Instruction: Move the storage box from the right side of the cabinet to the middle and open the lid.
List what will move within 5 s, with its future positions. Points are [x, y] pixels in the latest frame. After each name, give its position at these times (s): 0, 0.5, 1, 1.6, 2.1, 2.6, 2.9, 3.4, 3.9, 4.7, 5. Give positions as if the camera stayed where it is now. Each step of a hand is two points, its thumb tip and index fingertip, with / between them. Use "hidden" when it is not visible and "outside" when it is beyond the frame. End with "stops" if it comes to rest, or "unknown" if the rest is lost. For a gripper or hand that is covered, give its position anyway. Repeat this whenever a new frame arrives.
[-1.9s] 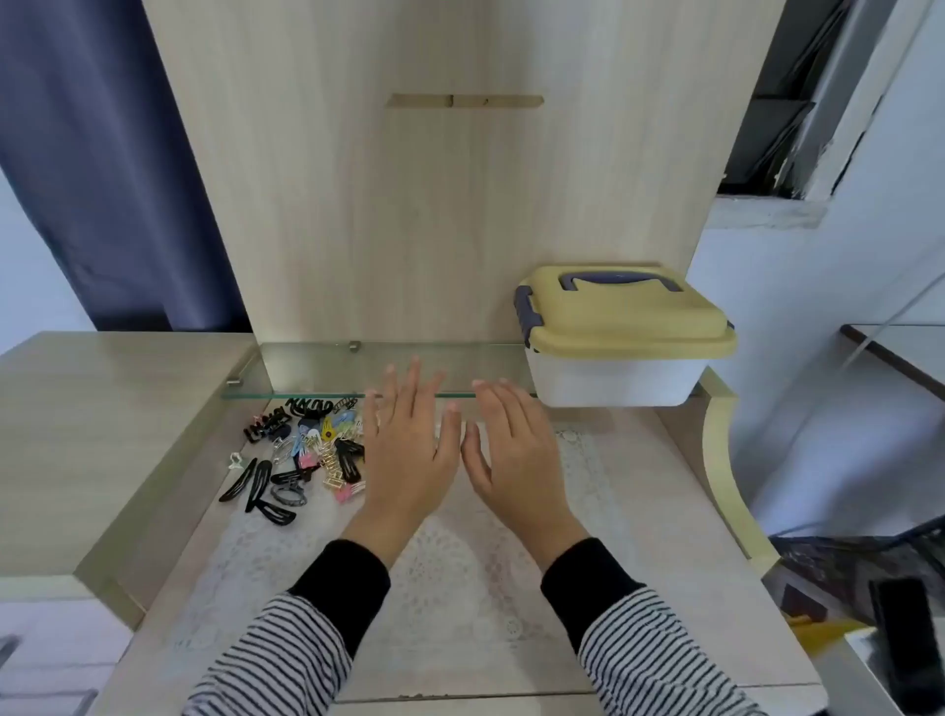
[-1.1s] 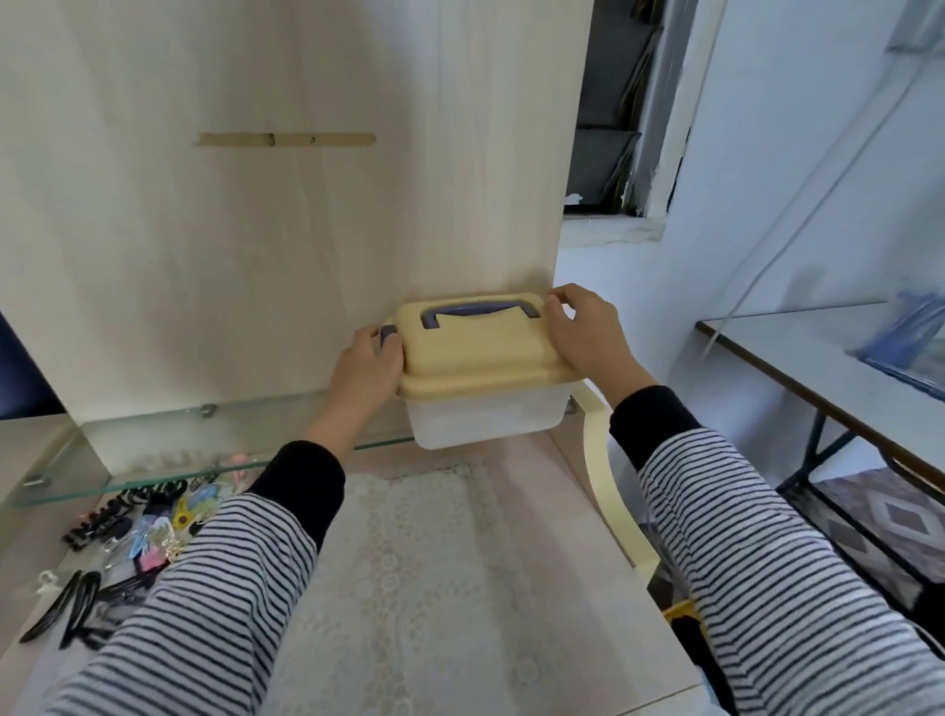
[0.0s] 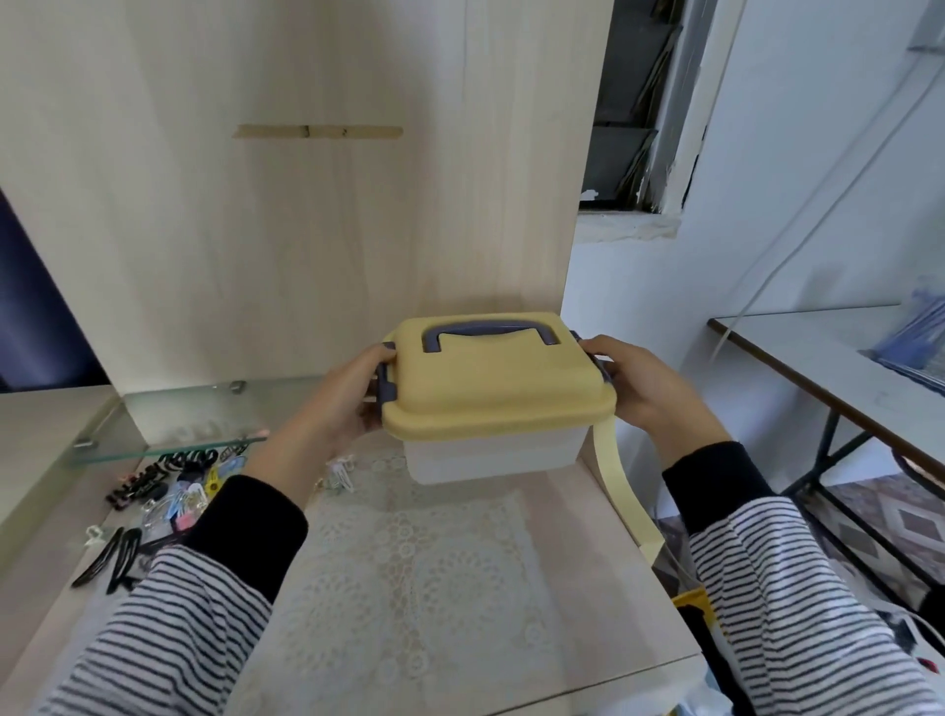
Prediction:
white storage box: [496, 443] [485, 536] [474, 562] [473, 561] [474, 561] [469, 561] [469, 562] [470, 564] stops
yellow lid with handle: [496, 373] [485, 458] [474, 489] stops
left hand: [395, 351]/[406, 359] [378, 432]/[391, 442] [373, 466]/[380, 476] [365, 457]/[372, 465] [343, 489]/[366, 478] [378, 447]/[374, 436] [408, 456]/[384, 434] [407, 460]/[380, 432] [384, 444]/[398, 456] [360, 445]/[366, 438] [373, 439]/[356, 432]
right hand: [576, 349]/[570, 354] [570, 420]/[567, 428] [556, 447]/[552, 446] [557, 435]/[543, 437] [559, 435]/[540, 444] [550, 431]/[543, 441] [557, 431]/[559, 465] [562, 448]/[553, 474] [568, 448]/[559, 435] [553, 424]/[541, 440] [556, 419]/[536, 441]

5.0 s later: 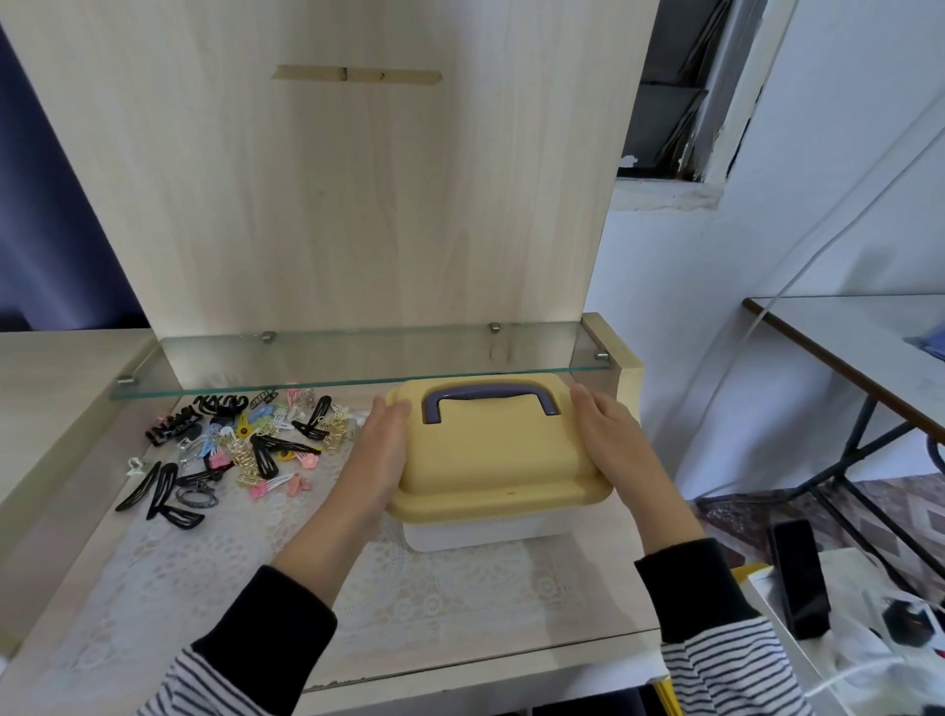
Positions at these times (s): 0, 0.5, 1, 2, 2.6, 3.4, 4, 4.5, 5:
white storage box: [490, 524] [490, 524] [490, 524] [490, 524] [490, 524] [493, 460] [482, 482] [467, 496] [458, 492]
yellow lid with handle: [495, 444] [503, 380] [520, 339] [520, 357] stops
left hand: [397, 392]/[381, 386] [408, 332]/[426, 330] [448, 299]/[446, 309] [453, 331]/[437, 328] [406, 360]/[399, 340] [392, 407]/[410, 384] [381, 421]/[402, 394] [361, 435]/[386, 409] [348, 440]/[374, 409]
right hand: [581, 383]/[559, 406] [598, 322]/[573, 341] [593, 300]/[593, 325] [591, 312]/[582, 341] [613, 360]/[611, 358] [568, 397]/[561, 417] [563, 416]/[560, 436] [556, 428]/[546, 444] [546, 428]/[544, 441]

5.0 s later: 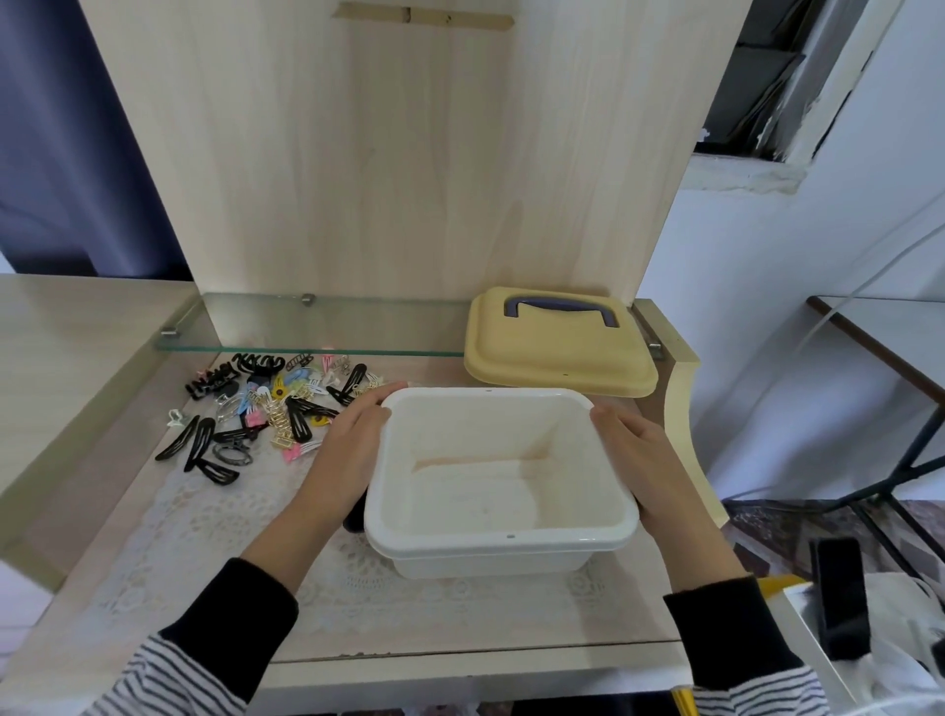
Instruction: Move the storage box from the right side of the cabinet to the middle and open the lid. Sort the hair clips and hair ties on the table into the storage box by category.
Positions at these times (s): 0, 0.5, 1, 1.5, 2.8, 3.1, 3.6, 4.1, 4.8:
black snap clip: [216, 471] [216, 471] [216, 471] [216, 471] [171, 387] [315, 352] [445, 481] [432, 523] [433, 536]
pink bow hair clip: [292, 453] hidden hidden hidden [210, 448] [354, 363] [511, 454] [523, 486] [539, 514]
left hand: [386, 411]/[414, 381] [331, 402]/[350, 378] [183, 441]/[200, 410] [225, 485]/[212, 464] [156, 405]/[159, 372] [315, 347]/[315, 307] [454, 464]/[459, 457] [436, 492]/[445, 498] [424, 483]/[428, 495]
right hand: [594, 418]/[588, 431] [608, 373]/[600, 360] [257, 387]/[253, 353] [287, 473]/[301, 435] [210, 445]/[216, 440] [347, 376]/[327, 359] [505, 462]/[490, 456] [526, 485]/[508, 491] [532, 514]/[524, 499]

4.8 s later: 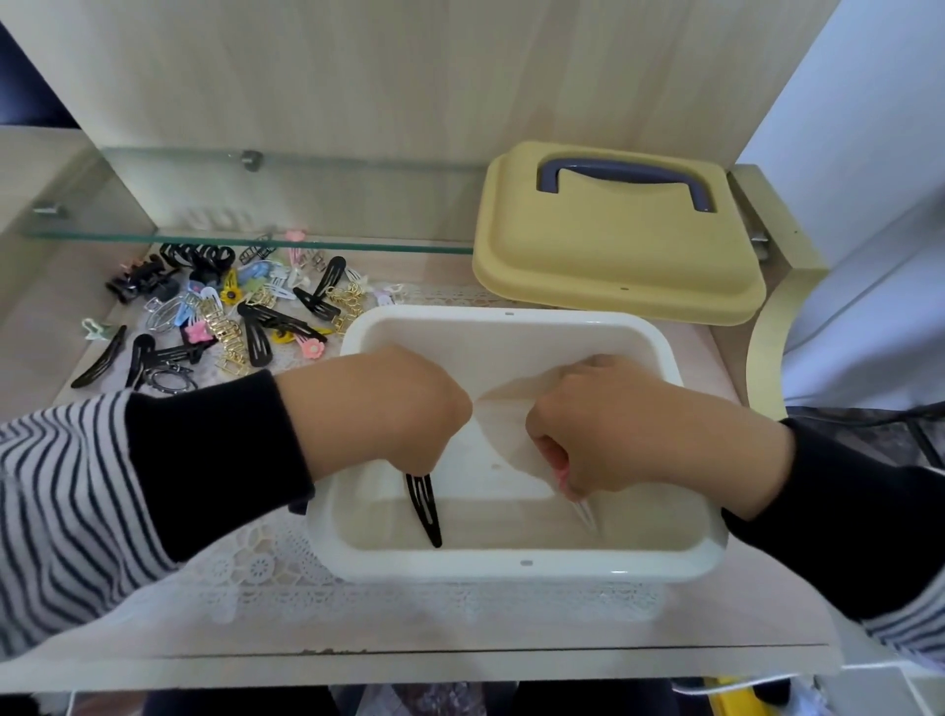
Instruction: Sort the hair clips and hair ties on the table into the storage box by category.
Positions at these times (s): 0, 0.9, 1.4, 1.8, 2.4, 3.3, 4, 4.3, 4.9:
black snap clip: [424, 505] [413, 506] [407, 484] stops
grey metal claw clip: [170, 379] [170, 379] [170, 379] [170, 379] [170, 379] [88, 294] [460, 386] [454, 409] [428, 418]
peach claw clip: [291, 386] [291, 386] hidden hidden hidden [167, 283] [552, 406] [568, 419] [576, 411]
left hand: [414, 431]/[422, 440] [447, 500]/[428, 437] [308, 296]/[325, 279] [126, 340]/[126, 315] [159, 381]/[159, 354] [161, 273]/[147, 285] [437, 348]/[448, 364] [414, 375]/[425, 390] [440, 363]/[442, 340]
right hand: [556, 478]/[547, 458] [568, 442]/[560, 431] [441, 257]/[393, 245] [121, 356]/[84, 290] [261, 400]/[295, 346] [140, 291]/[129, 286] [548, 409]/[528, 408] [569, 399]/[554, 393] [586, 378]/[556, 359]

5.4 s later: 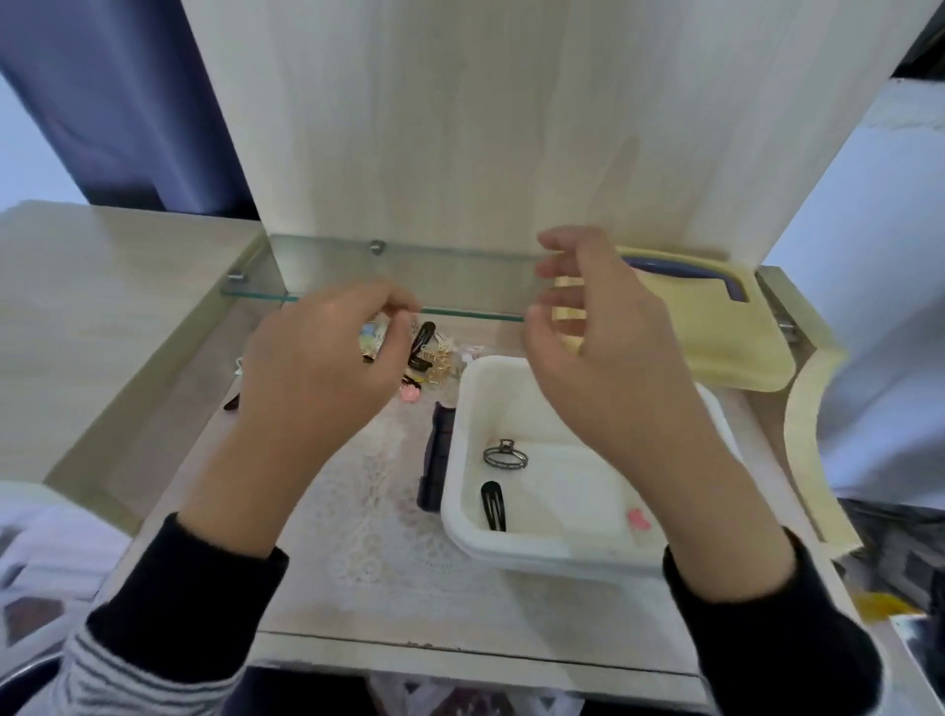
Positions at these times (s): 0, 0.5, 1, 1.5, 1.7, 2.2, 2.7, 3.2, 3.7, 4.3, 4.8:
black snap clip: [276, 397] [276, 397] [276, 397] [283, 413] [282, 404] [387, 417] [538, 436] [532, 509] [522, 528] [522, 511] [522, 511]
small gold claw clip: [349, 399] [349, 399] [349, 399] [347, 414] [343, 409] [367, 295] [603, 415] [607, 464] stops
left hand: [400, 308]/[414, 302] [280, 398]/[284, 371] [285, 416]/[281, 412] [292, 415]/[287, 410] [272, 395]/[279, 382] [370, 315]/[374, 293] [536, 408]/[550, 400] [536, 463]/[537, 460] [527, 461]/[536, 454] [475, 352]/[495, 344] [279, 382]/[281, 350]
right hand: [533, 308]/[531, 242] [322, 430]/[333, 366] [355, 436]/[353, 408] [349, 429]/[356, 401] [356, 436]/[348, 407] [344, 304]/[352, 280] [604, 414]/[595, 405] [611, 446]/[588, 455] [621, 437]/[593, 441] [571, 356]/[549, 342] [334, 381]/[326, 337]

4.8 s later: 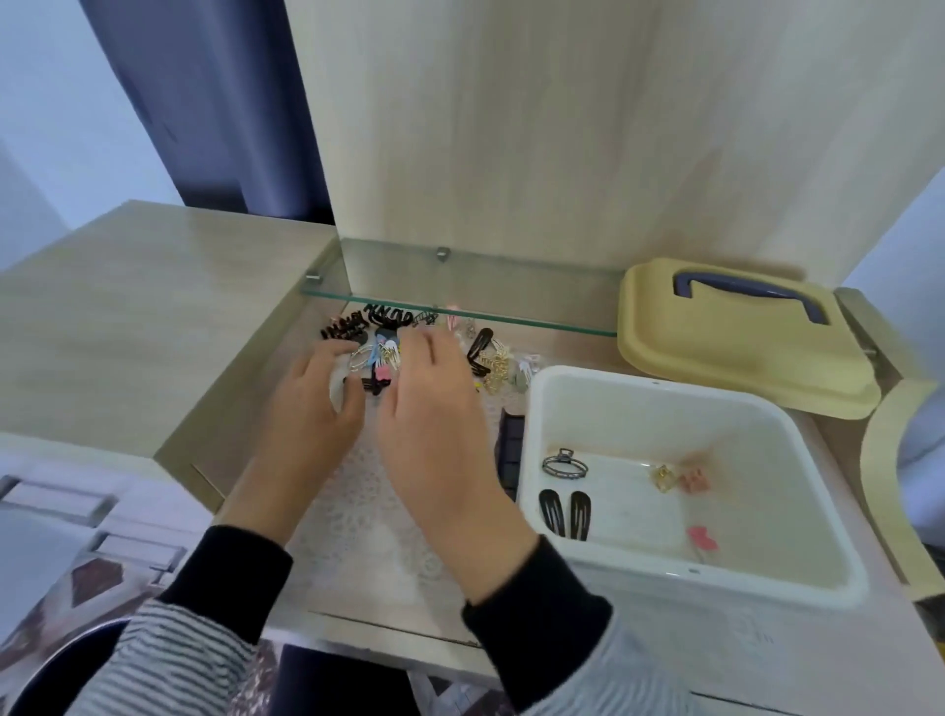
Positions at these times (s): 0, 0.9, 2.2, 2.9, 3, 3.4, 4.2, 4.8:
black snap clip: [372, 384] [353, 407] [609, 408] [555, 518] [553, 522] [555, 541] [550, 512] [550, 512]
black snap clip: hidden [418, 392] [647, 452] [624, 530] [623, 530] [613, 533] [603, 522] [603, 522]
left hand: [351, 378]/[354, 348] [356, 406]/[363, 398] [617, 376]/[632, 370] [584, 471]/[587, 476] [585, 468]/[591, 482] [576, 467]/[573, 474] [473, 324]/[485, 297] [373, 404]/[370, 377]
right hand: [410, 381]/[404, 338] [410, 432]/[414, 419] [657, 418]/[634, 432] [631, 496]/[602, 498] [628, 497]/[601, 495] [622, 497]/[599, 494] [598, 318]/[574, 315] [400, 379]/[405, 340]

